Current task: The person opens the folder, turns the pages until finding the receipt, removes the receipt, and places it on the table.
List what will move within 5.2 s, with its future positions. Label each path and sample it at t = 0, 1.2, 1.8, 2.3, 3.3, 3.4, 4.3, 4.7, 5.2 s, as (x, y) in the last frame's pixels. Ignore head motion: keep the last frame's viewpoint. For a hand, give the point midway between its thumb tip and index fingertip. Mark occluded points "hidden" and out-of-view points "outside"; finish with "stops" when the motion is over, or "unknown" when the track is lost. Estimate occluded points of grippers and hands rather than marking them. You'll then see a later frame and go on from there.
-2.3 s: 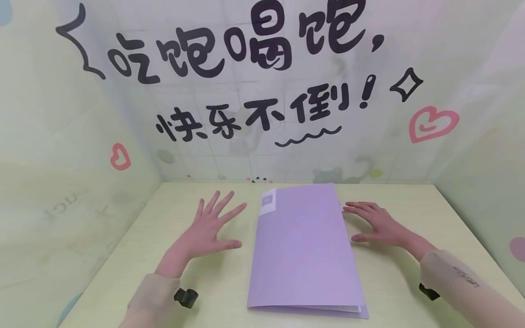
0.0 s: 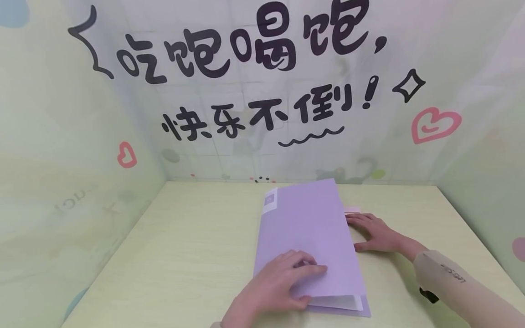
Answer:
purple folder: (307, 242) (288, 232) (260, 247) (252, 244) (251, 245) (251, 246) (256, 244) stops
left hand: (310, 284) (279, 263) (227, 254) (189, 254) (148, 261) (146, 263) (156, 277) (160, 278) (166, 275)

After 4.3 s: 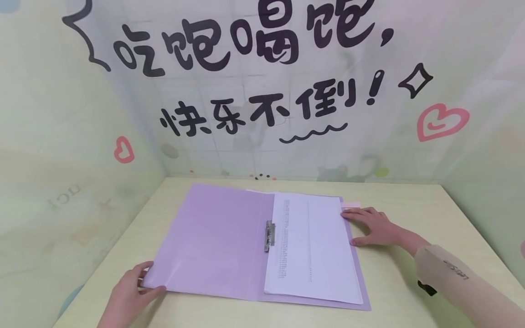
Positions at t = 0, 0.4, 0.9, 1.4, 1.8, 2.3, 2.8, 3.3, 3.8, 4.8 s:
white printed page: (310, 245) (310, 245) (310, 245) (310, 245) (310, 245) (310, 245) (310, 245) (309, 240) (311, 239) (305, 233)
left hand: (153, 276) (157, 277) (163, 274) (168, 274) (172, 271) (174, 267) stops
right hand: (339, 227) (338, 226) (338, 226) (338, 219) (334, 198) (329, 203) (330, 204) (329, 205) (328, 203) (329, 194)

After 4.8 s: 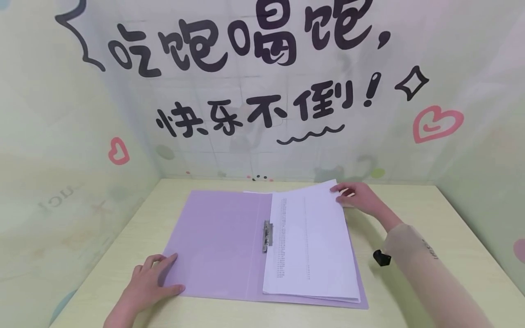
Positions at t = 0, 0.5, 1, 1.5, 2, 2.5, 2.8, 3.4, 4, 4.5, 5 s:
white printed page: (309, 240) (309, 231) (290, 230) (269, 228) (250, 231) (238, 235) (234, 240) stops
right hand: (326, 195) (313, 174) (287, 163) (255, 162) (233, 169) (224, 183) (220, 192) (220, 206) (221, 209) (222, 217) (222, 218)

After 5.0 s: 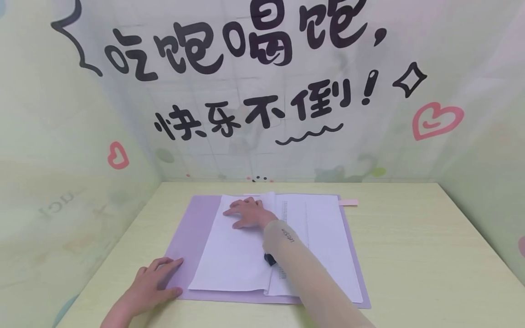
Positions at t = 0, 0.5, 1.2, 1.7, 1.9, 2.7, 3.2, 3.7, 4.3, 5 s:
left hand: (175, 276) (190, 268) (200, 276) stops
right hand: (222, 220) (221, 220) (222, 218) (246, 201) (264, 194) (320, 202) (327, 206) stops

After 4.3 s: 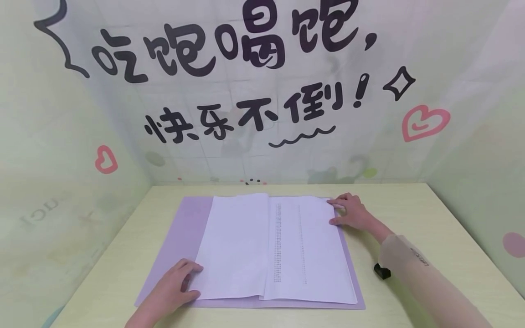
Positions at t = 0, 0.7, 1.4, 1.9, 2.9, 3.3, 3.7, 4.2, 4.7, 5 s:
white printed page: (308, 249) (307, 246) (308, 242) (305, 236) (269, 234) (253, 234) (237, 239) (228, 246) stops
left hand: (195, 282) (194, 283) (194, 283) (194, 283) (193, 283) (192, 282) (192, 280) (190, 275) (187, 274) (190, 279)
right hand: (321, 210) (321, 207) (319, 201) (311, 186) (256, 167) (232, 175) (217, 187) (209, 201) (211, 211) (211, 213)

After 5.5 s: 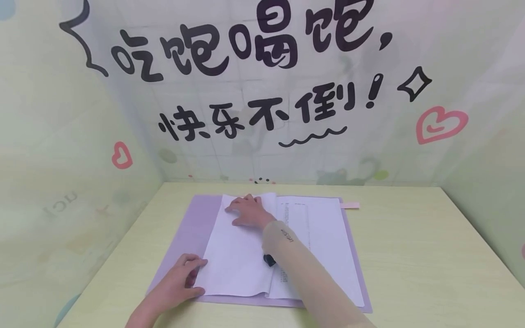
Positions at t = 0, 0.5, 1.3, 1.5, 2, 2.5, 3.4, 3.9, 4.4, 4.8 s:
right hand: (221, 216) (222, 216) (259, 186) (272, 184) (306, 190) (324, 201) (330, 212) stops

